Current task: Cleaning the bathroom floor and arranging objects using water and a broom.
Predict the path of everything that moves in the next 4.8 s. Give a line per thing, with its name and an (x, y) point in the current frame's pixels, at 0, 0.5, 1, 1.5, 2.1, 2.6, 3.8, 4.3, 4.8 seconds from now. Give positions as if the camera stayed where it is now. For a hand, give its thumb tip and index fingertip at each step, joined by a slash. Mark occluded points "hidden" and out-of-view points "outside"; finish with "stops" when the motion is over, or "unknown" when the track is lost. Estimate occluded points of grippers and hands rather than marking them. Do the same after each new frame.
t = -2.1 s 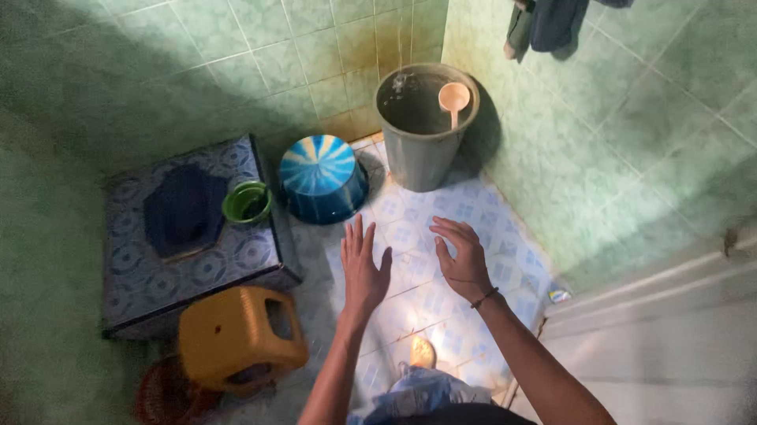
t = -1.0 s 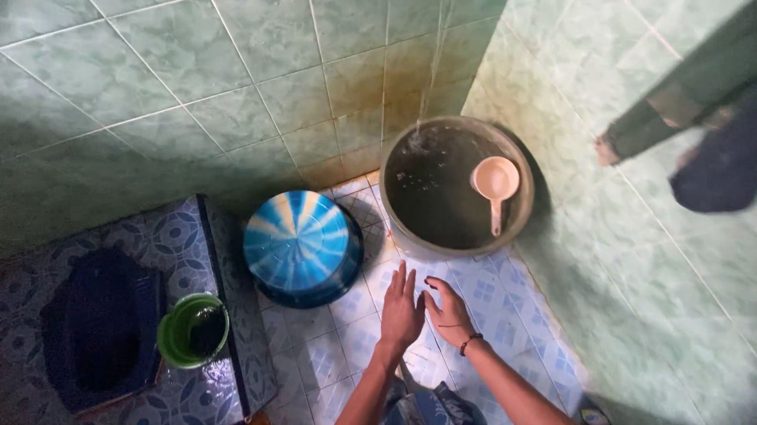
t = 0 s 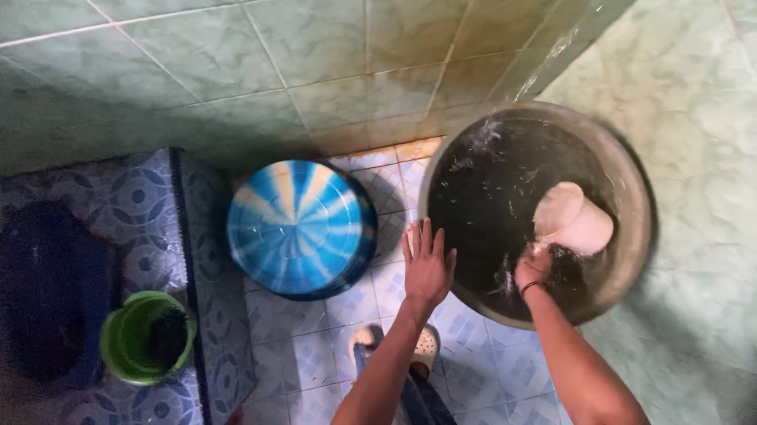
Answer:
pale pink water dipper: (572, 221) (534, 156) (517, 95) (499, 201) (514, 107) (562, 176) hidden hidden hidden
blue and cream striped basin: (300, 228) (300, 228) (300, 228) (300, 228) (300, 228) (300, 228) (301, 229) (311, 241) (321, 257)
left hand: (454, 252)/(439, 229) (435, 201)/(427, 175) (434, 162)/(439, 139) (408, 229)/(404, 222) (411, 190)/(406, 176) (339, 232)/(330, 224) (246, 249)/(237, 254) (269, 231)/(249, 224) (281, 253)/(237, 221)
right hand: (527, 243)/(524, 246) (498, 202)/(504, 216) (488, 169)/(494, 169) (477, 245)/(485, 258) (462, 175)/(469, 180) (496, 214)/(523, 213) (363, 224)/(387, 211) (402, 228)/(394, 238) (441, 261)/(428, 268)

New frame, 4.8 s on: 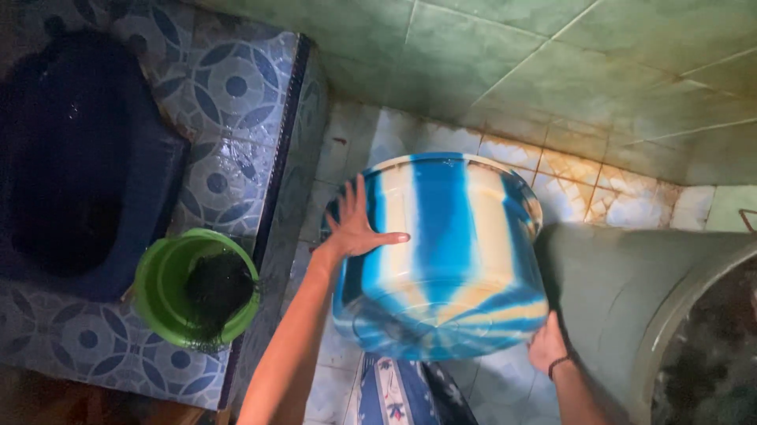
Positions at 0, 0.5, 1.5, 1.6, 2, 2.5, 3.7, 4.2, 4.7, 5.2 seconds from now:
blue and cream striped basin: (438, 255) (443, 269) (508, 249) (511, 228) (497, 225) (506, 235) (507, 316) (506, 323) (514, 317) (516, 327)
left hand: (405, 243)/(353, 169) (405, 302)/(364, 207) (475, 304)/(467, 287) (482, 319)/(478, 301) (458, 323)/(461, 310) (502, 300)/(508, 289) (429, 307)/(416, 301) (442, 315)/(427, 306) (444, 308)/(431, 309) (439, 324)/(433, 319)
right hand: (557, 304)/(527, 298) (551, 286)/(547, 284) outside outside outside (746, 410)/(734, 405) (703, 397)/(744, 410) (745, 392)/(748, 388) (696, 276)/(743, 272) (715, 346)/outside

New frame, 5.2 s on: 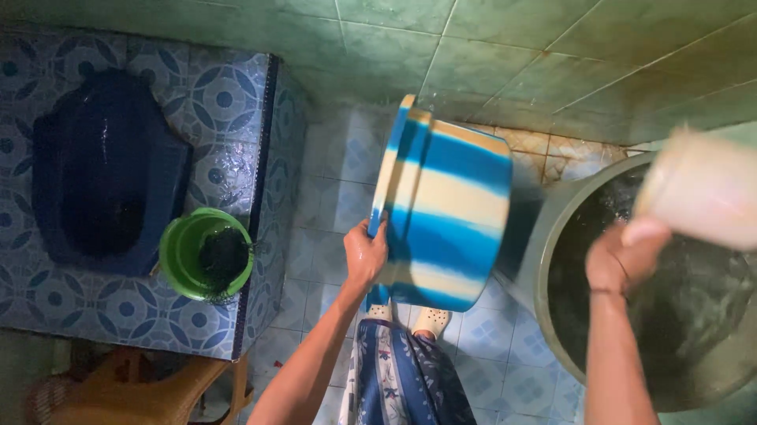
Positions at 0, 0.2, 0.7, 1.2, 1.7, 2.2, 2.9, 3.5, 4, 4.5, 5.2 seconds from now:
pale pink water dipper: (703, 189) (634, 250) (675, 212) (607, 180) (653, 272) (665, 250) (749, 195) (619, 280) (645, 319) (405, 405) (507, 396)
blue and cream striped basin: (440, 210) (455, 201) (435, 179) (375, 155) (355, 154) (352, 159) (356, 169) (366, 163) (353, 193) stops
left hand: (384, 221)/(382, 222) (397, 221)/(392, 225) (377, 205)/(372, 207) (335, 184)/(334, 197) (357, 177)/(348, 190) (374, 188)/(358, 195) (410, 234)/(406, 229) (396, 245)/(393, 241) (354, 335)/(342, 338) (347, 340)/(348, 344) (322, 358)/(330, 367)
right hand: (618, 227)/(648, 225) (590, 281)/(615, 276) (620, 246)/(623, 262) (565, 233)/(580, 226) (599, 303)/(628, 303) (611, 280)/(614, 300) (644, 229)/(654, 239) (587, 307)/(589, 313) (634, 354)/(644, 393) outside (489, 411)/(509, 405)

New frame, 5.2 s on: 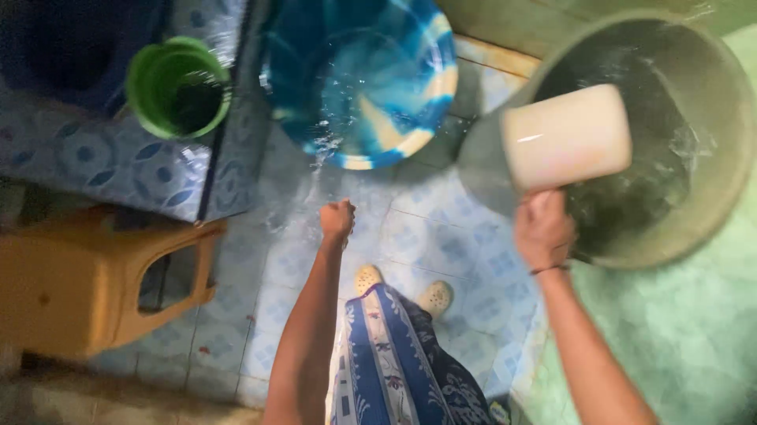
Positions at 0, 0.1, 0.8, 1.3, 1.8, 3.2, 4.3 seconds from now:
pale pink water dipper: (565, 137) (631, 146) (607, 157) (430, 200) (379, 182) (507, 146) (413, 237)
left hand: (346, 202)/(353, 213) (367, 198)/(369, 207) (455, 183)/(452, 193) (396, 162)/(420, 169) (374, 145)/(366, 169) (423, 145)/(418, 169) (429, 213)/(398, 198)
right hand: (523, 202)/(540, 200) (583, 199)/(605, 197) (603, 200)/(603, 217) (464, 238)/(468, 256) (413, 199)/(395, 218) (503, 178)/(487, 203) (418, 275)/(406, 300)

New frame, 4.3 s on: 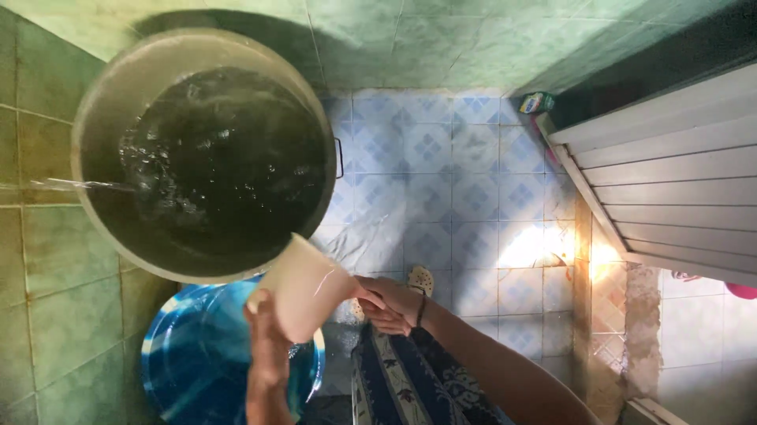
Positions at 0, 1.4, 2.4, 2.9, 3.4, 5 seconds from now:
pale pink water dipper: (304, 288) (276, 173) (176, 102) (248, 69) (199, 51) (327, 147)
left hand: (263, 292)/(267, 286) (215, 194)/(238, 150) (140, 161)/(158, 135) (130, 114)/(144, 115) (178, 68)/(194, 29) (365, 149)/(340, 124)
right hand: (360, 273)/(378, 304) (328, 204)/(313, 238) (231, 155)/(246, 161) (221, 109)/(231, 119) (261, 134)/(233, 141) (514, 133)/(515, 134)

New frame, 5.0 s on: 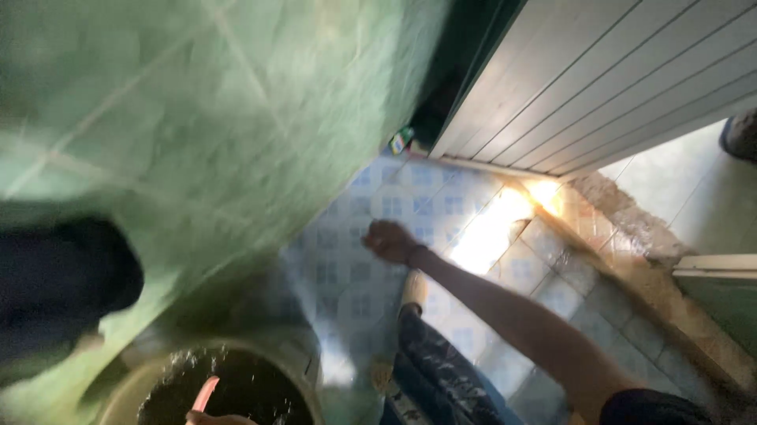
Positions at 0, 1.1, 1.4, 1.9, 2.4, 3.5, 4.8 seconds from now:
pale pink water dipper: (213, 416) hidden hidden hidden hidden (294, 306) (294, 306)
white slatted door: (591, 83) outside outside stops
long-handled floor broom: hidden (684, 35) (684, 35) (684, 35) outside (544, 185) (318, 299)
left hand: (248, 383)/(216, 387) (581, 193)/(563, 173) (592, 197)/(575, 178) (607, 204)/(597, 188) (592, 201)/(581, 192) (512, 198)/(505, 195) (382, 260)/(381, 261)
right hand: (366, 243)/(373, 239) (649, 216)/(650, 241) (650, 255)/(632, 275) (747, 82)/outside outside/(742, 107) (559, 196)/(538, 187) (452, 300)/(439, 288)

